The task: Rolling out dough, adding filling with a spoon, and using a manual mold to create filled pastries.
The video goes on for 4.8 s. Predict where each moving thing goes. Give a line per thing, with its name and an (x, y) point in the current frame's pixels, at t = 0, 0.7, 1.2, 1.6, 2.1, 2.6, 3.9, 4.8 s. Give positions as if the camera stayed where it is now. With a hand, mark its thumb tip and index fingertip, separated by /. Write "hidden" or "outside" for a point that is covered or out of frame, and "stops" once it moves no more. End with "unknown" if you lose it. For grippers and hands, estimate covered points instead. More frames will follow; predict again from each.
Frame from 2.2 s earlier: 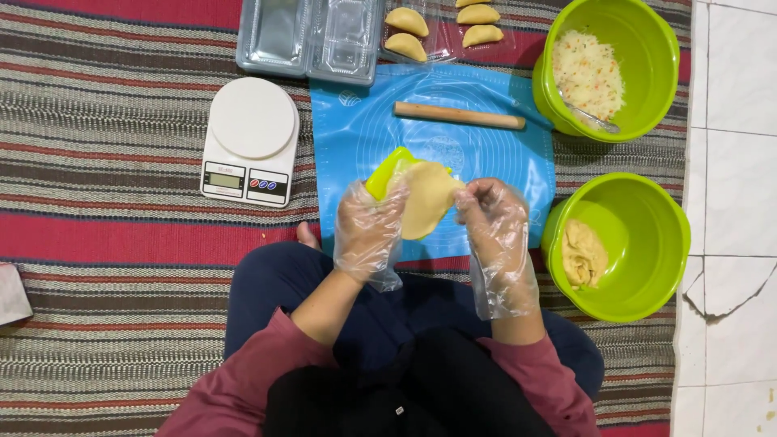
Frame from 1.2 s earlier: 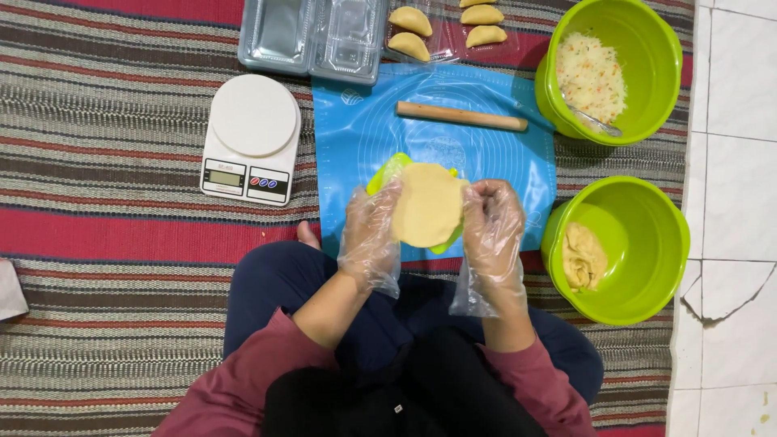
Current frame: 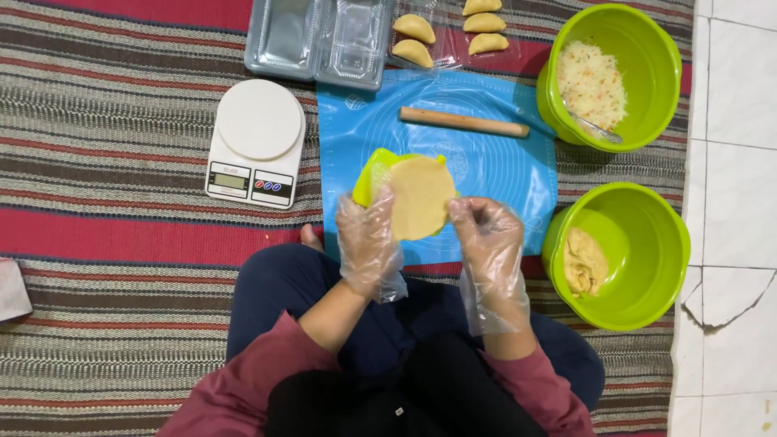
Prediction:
lime green pastry mold: (403, 192) (407, 192) (419, 201) (431, 198) (417, 182) (417, 183) (432, 193) (475, 241)
round dough wrapper: (418, 198) (414, 193) (425, 202) (435, 198) (420, 182) (420, 183) (430, 192) (473, 238)
left hand: (388, 208)/(391, 185) (379, 190)/(384, 181) (383, 186)/(387, 181) (387, 179)/(407, 172) (373, 163)/(386, 162) (377, 160)/(393, 159) (372, 181)/(405, 165) (429, 209)/(462, 212)
right hand: (452, 205)/(447, 216) (457, 206)/(472, 209) (480, 204)/(477, 212) (485, 198)/(494, 211) (409, 227)/(410, 225) (418, 216)/(421, 225) (421, 242)/(431, 233) (462, 275)/(461, 279)

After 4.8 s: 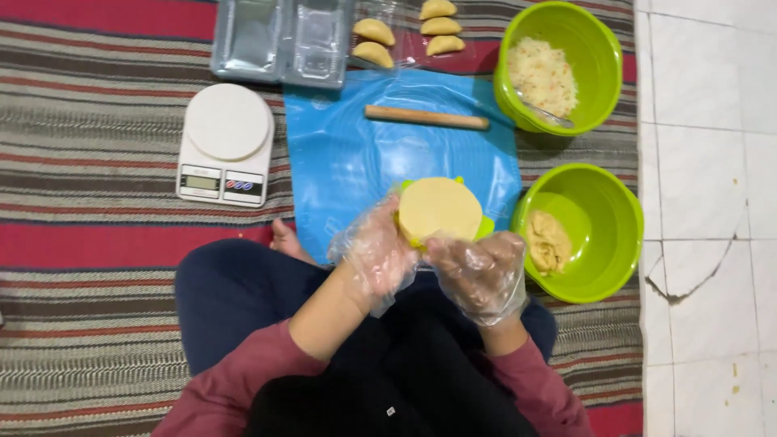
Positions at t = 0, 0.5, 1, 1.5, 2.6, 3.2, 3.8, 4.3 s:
lime green pastry mold: (442, 214) (488, 211) (471, 179) (452, 178) (440, 187) (444, 181) stops
round dough wrapper: (439, 211) (487, 209) (471, 177) (451, 178) (442, 188) (447, 181) stops
metal spoon: (541, 110) (541, 110) (541, 110) (537, 104) (552, 86) (543, 97) (549, 104) (557, 103)
left hand: (395, 187)/(428, 189) (451, 187)/(478, 194) (431, 161)/(447, 161) (423, 158)/(428, 157) (421, 168)/(408, 175) (431, 160)/(423, 172) (431, 163)/(426, 176) (431, 160)/(424, 171)
right hand: (426, 240)/(425, 243) (493, 259)/(490, 234) (531, 242)/(519, 213) (560, 115)/(567, 115) (575, 80)/(563, 100) (566, 98)/(566, 109) (568, 116)/(557, 110) (574, 120)/(567, 109)

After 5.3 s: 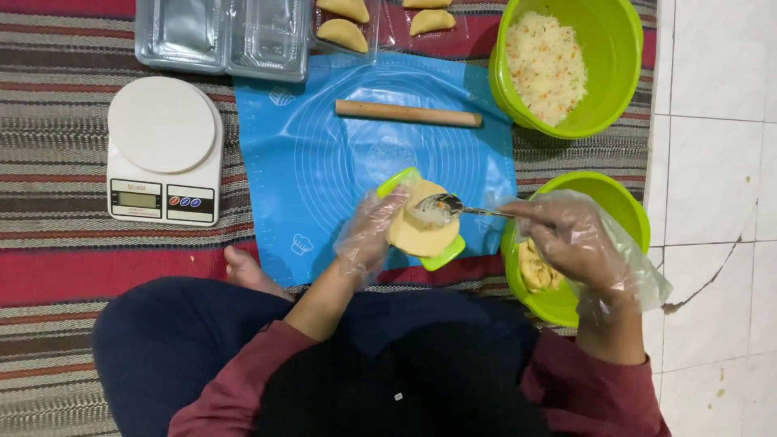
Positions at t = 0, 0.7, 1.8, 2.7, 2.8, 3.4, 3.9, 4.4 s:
lime green pastry mold: (421, 220) (423, 232) (422, 238) (416, 224) (415, 226) (416, 223) (413, 221) (408, 214)
round dough wrapper: (424, 220) (424, 232) (423, 237) (417, 223) (417, 225) (419, 222) (415, 220) (411, 211)
metal spoon: (474, 210) (470, 229) (473, 231) (585, 120) (588, 104) (559, 108) (556, 105) (569, 144)
left hand: (404, 191)/(403, 197) (409, 203)/(407, 205) (411, 205)/(414, 210) (398, 199)/(400, 202) (397, 200)/(396, 200) (400, 189)/(396, 208) (394, 186)/(391, 197) (389, 187)/(390, 188)
right hand: (536, 235)/(504, 213) (520, 243)/(508, 232) (529, 233)/(501, 220) (620, 149)/(609, 135) (620, 126)/(607, 122) (577, 115)/(572, 114) (582, 119)/(576, 115) (608, 175)/(601, 164)

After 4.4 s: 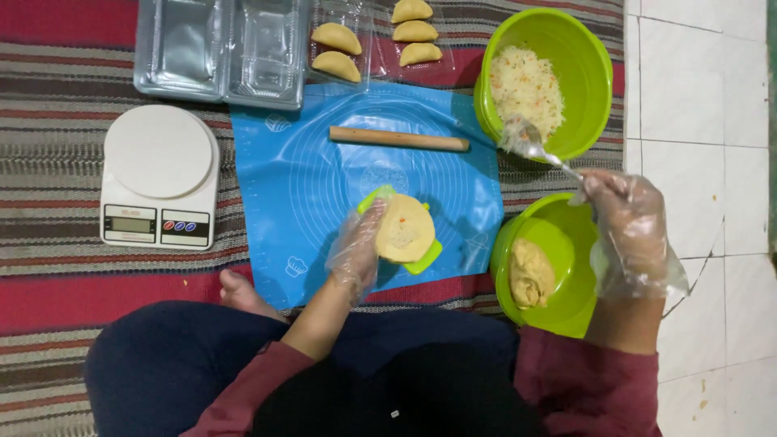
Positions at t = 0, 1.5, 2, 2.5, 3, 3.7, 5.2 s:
lime green pastry mold: (401, 231) (406, 231) (407, 229) (403, 230) (403, 228) (406, 226) (416, 228)
metal spoon: (551, 159) (503, 205) (540, 119) (526, 124) (552, 123) (466, 221) (537, 133)
left hand: (381, 205)/(381, 206) (407, 193)/(389, 205) (401, 195)/(391, 205) (389, 195)/(381, 209) (404, 190)/(376, 209) (402, 190)/(395, 208) (381, 192)/(391, 194)
right hand: (589, 187)/(582, 177) (548, 221)/(546, 212) (569, 121)/(572, 122) (552, 137)/(548, 134) (581, 140)/(574, 140) (505, 234)/(499, 225) (557, 145)/(560, 139)

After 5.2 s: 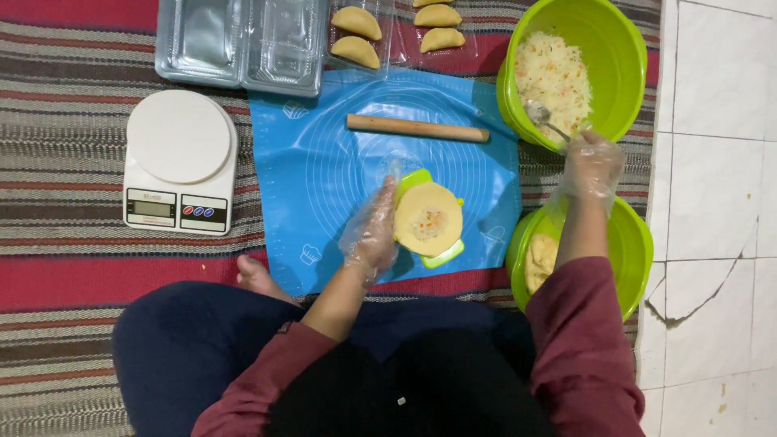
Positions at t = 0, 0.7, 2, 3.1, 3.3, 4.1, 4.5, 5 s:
lime green pastry mold: (429, 220) (406, 314) (369, 317) (369, 361) (368, 353) (330, 361) (341, 343) (358, 305)
round dough wrapper: (427, 218) (406, 311) (367, 314) (372, 359) (364, 351) (324, 355) (337, 336) hidden
left hand: (395, 181)/(404, 184) (369, 277)/(389, 254) (333, 261)/(355, 245) (367, 314)/(401, 315) (361, 310)/(364, 296) (269, 305)/(335, 316) (304, 277)/(346, 297) (359, 285)/(346, 262)
right hand: (576, 140)/(579, 134) (423, 373)/(434, 367) (381, 361)/(365, 369) (363, 392)/(427, 352) (373, 374)/(395, 339) (326, 383)/(366, 362) (321, 364)/(367, 346) (327, 350)/(352, 328)

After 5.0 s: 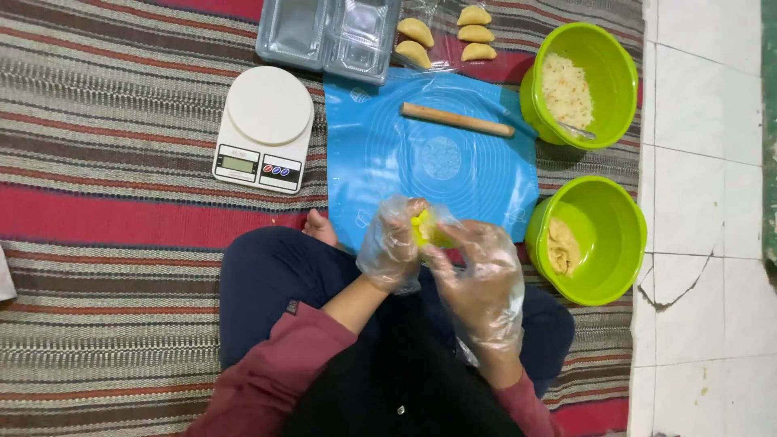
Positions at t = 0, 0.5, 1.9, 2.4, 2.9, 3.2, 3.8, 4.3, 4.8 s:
lime green pastry mold: (430, 229) (421, 226) (416, 222) (416, 221) (417, 231) (412, 234) (413, 225) (408, 217) (404, 217)
left hand: (418, 229)/(413, 205) (434, 219)/(429, 201) (408, 186)/(419, 197) (403, 201)/(408, 193) (416, 178)/(421, 201) (430, 188)/(417, 194) (407, 171)/(406, 183) (389, 167)/(396, 187) (382, 170)/(388, 189)
right hand: (417, 250)/(439, 230) (417, 220)/(430, 223) (418, 230)/(426, 223) (440, 228)/(436, 221) (426, 221)/(423, 214) (417, 222)/(418, 224) (413, 234)/(418, 226) (411, 241)/(416, 225) (405, 247)/(412, 244)

